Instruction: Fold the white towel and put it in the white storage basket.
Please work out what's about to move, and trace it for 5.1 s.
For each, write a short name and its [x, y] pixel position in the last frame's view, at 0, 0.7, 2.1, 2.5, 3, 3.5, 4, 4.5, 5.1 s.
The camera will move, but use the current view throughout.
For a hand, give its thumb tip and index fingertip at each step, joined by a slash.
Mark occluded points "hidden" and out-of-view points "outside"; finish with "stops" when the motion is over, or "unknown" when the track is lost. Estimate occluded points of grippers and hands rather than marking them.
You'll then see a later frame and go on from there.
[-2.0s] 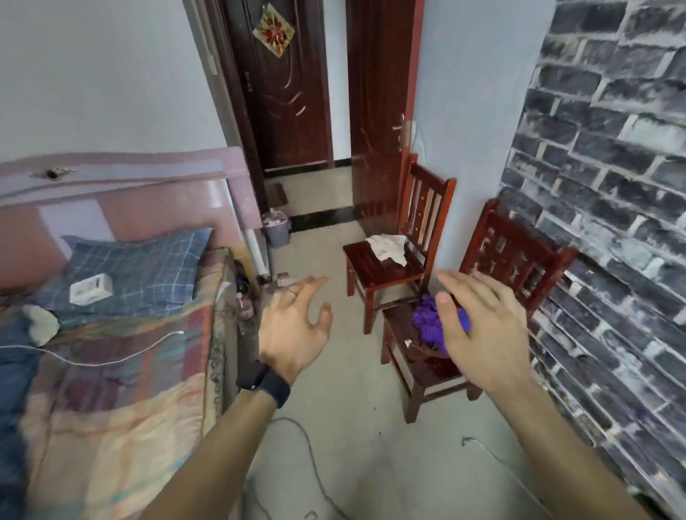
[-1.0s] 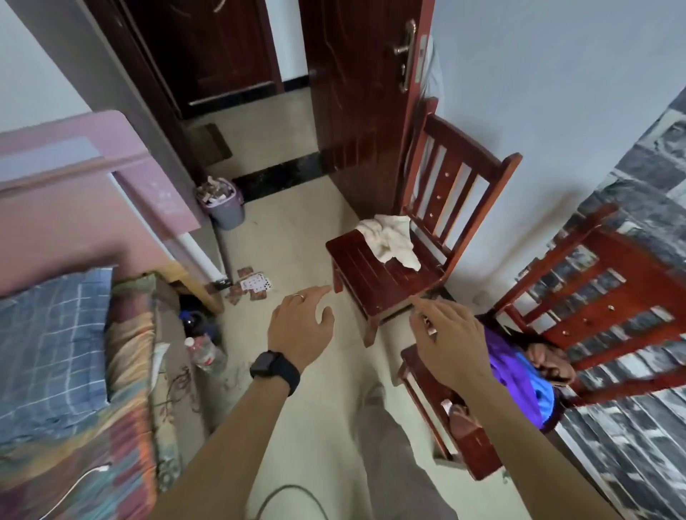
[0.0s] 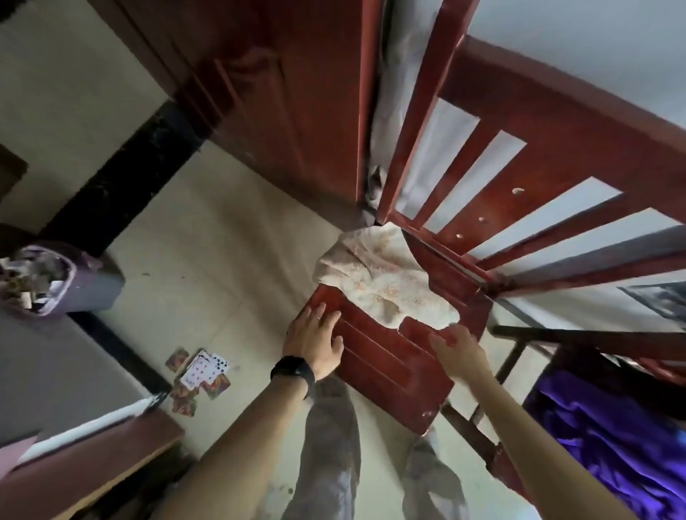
white patterned towel: [381, 276] [395, 299] hidden outside hidden hidden outside outside hidden
left hand: [339, 335]/[337, 307] [335, 323]/[338, 287] unknown

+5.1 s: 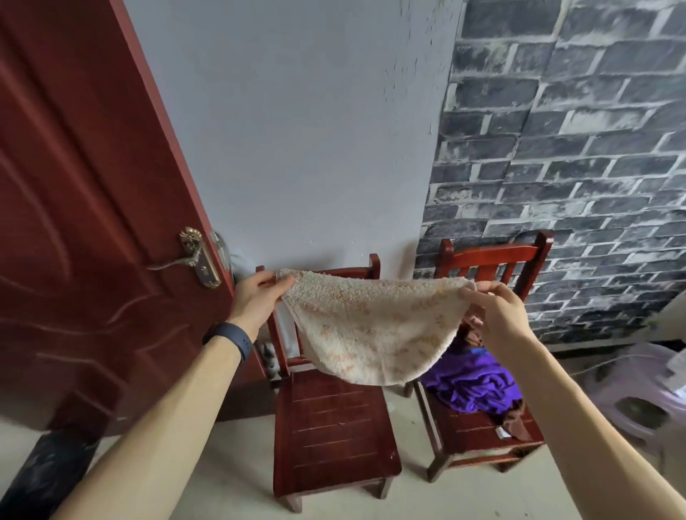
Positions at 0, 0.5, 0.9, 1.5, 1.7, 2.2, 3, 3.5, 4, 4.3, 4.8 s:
white patterned towel: [373, 326] [366, 337] [361, 397] [335, 453] [331, 414] [331, 405] [332, 408] [335, 423] [335, 420] [334, 409] [339, 393]
left hand: [295, 277]/[283, 274] [277, 294]/[283, 291] [298, 393]/[300, 382] [278, 411]/[275, 415] [282, 383]/[280, 389] [290, 394]/[283, 394] [288, 441]/[283, 442] [288, 474]/[287, 478] [293, 466]/[292, 466] [285, 428]/[280, 423] [290, 381]/[291, 374]
right hand: [458, 292]/[473, 291] [455, 283]/[452, 276] [431, 385]/[428, 372] [395, 408]/[393, 411] [382, 377]/[383, 382] [378, 400]/[383, 392] [384, 438]/[386, 441] [384, 461]/[392, 465] [390, 455]/[395, 460] [395, 429]/[400, 424] [400, 389]/[401, 377]

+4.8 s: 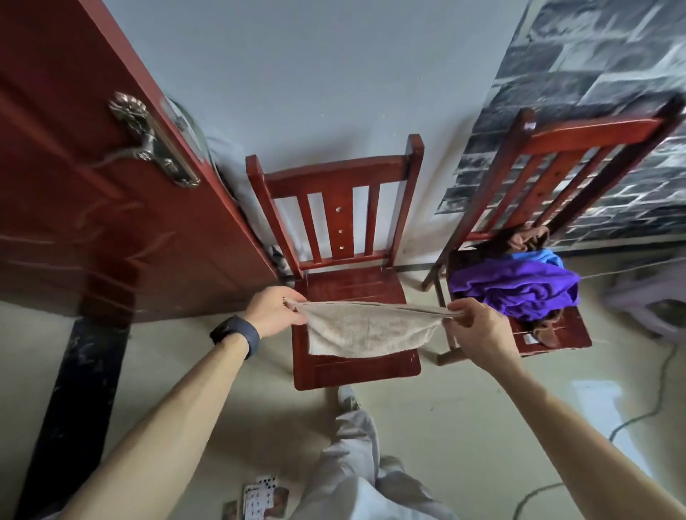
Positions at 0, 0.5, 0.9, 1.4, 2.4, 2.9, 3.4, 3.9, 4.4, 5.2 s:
white patterned towel: [368, 327] [369, 313] [351, 282] [351, 288] [353, 336] [353, 337] [352, 333] [353, 329] [353, 329] [359, 320]
left hand: [307, 313]/[308, 304] [291, 303]/[285, 309] [280, 254]/[291, 254] [289, 319]/[292, 314] [310, 318]/[307, 318] [309, 313]/[305, 318] [310, 312]/[301, 312] [344, 342]/[336, 322] [345, 336]/[341, 315] [342, 362]/[337, 366]
right hand: [444, 326]/[446, 311] [457, 322]/[451, 311] [431, 259]/[427, 260] [425, 317]/[420, 311] [400, 319]/[402, 323] [401, 316]/[403, 320] [394, 321]/[403, 318] [395, 332]/[419, 330] [362, 337]/[370, 316] [383, 361]/[389, 363]

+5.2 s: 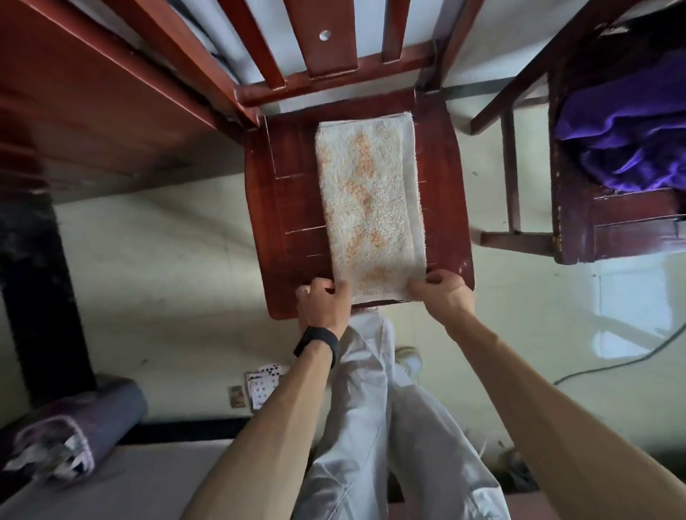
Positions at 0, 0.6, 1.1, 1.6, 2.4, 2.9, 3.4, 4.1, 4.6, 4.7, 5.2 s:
white patterned towel: [371, 209] [377, 277] [371, 238] [374, 227] [372, 219] [372, 219] [373, 225] [412, 246] outside hidden hidden
left hand: [342, 281]/[335, 286] [341, 345]/[330, 342] [341, 269]/[334, 267] [334, 184]/[327, 206] [361, 246]/[359, 211] [362, 241]/[350, 202] [335, 214]/[323, 217] [368, 238]/[369, 223] outside unknown
right hand: [413, 280]/[422, 279] [427, 346]/[439, 343] [415, 277]/[419, 264] [419, 183]/[418, 202] [390, 234]/[403, 209] [377, 232]/[404, 195] [405, 207]/[428, 207] [455, 253]/[451, 239] unknown

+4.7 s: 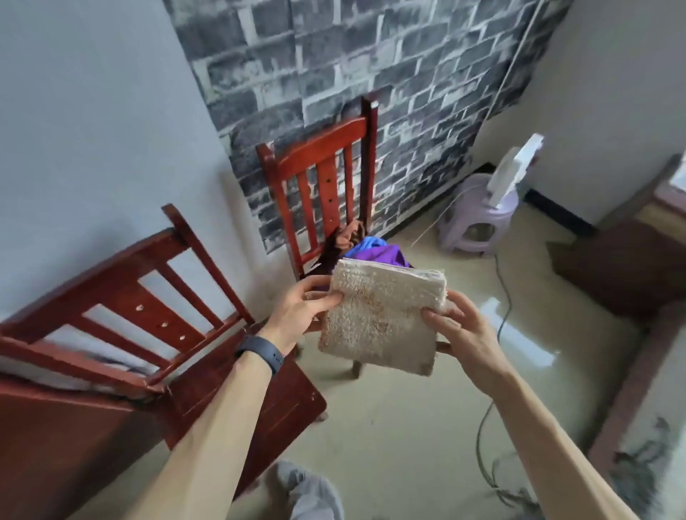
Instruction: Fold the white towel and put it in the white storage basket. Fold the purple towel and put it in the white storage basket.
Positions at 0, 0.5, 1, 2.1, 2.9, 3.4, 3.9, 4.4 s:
white patterned towel: [382, 315] outside outside outside outside outside stops
left hand: [343, 297]/[342, 283] outside outside outside outside outside outside outside
right hand: [424, 315]/[423, 295] outside outside outside outside outside outside outside

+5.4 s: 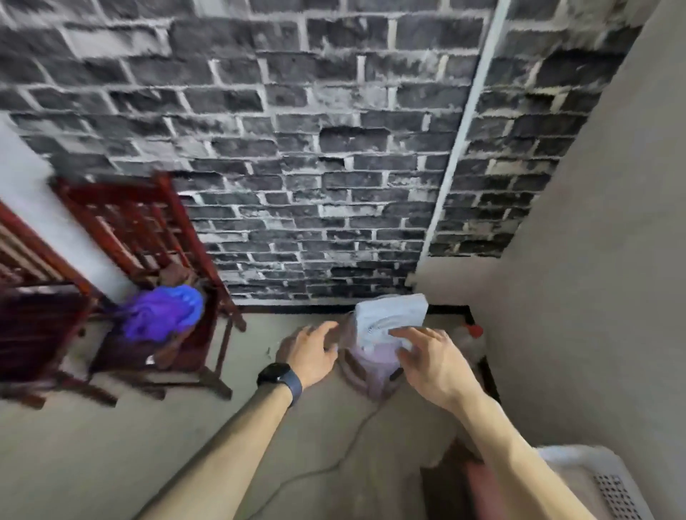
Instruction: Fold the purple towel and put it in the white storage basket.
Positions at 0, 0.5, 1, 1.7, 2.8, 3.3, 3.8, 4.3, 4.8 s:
purple towel: [153, 314] [153, 314] [153, 314] [153, 314] [88, 281] outside outside outside outside
left hand: [335, 341]/[336, 320] outside outside [63, 339]/[68, 331] [47, 284]/[57, 278] outside outside outside outside
right hand: [403, 350]/[391, 338] [79, 338]/[72, 327] [57, 292]/[53, 286] [122, 308]/[132, 304] [47, 240]/[47, 241] outside outside outside outside

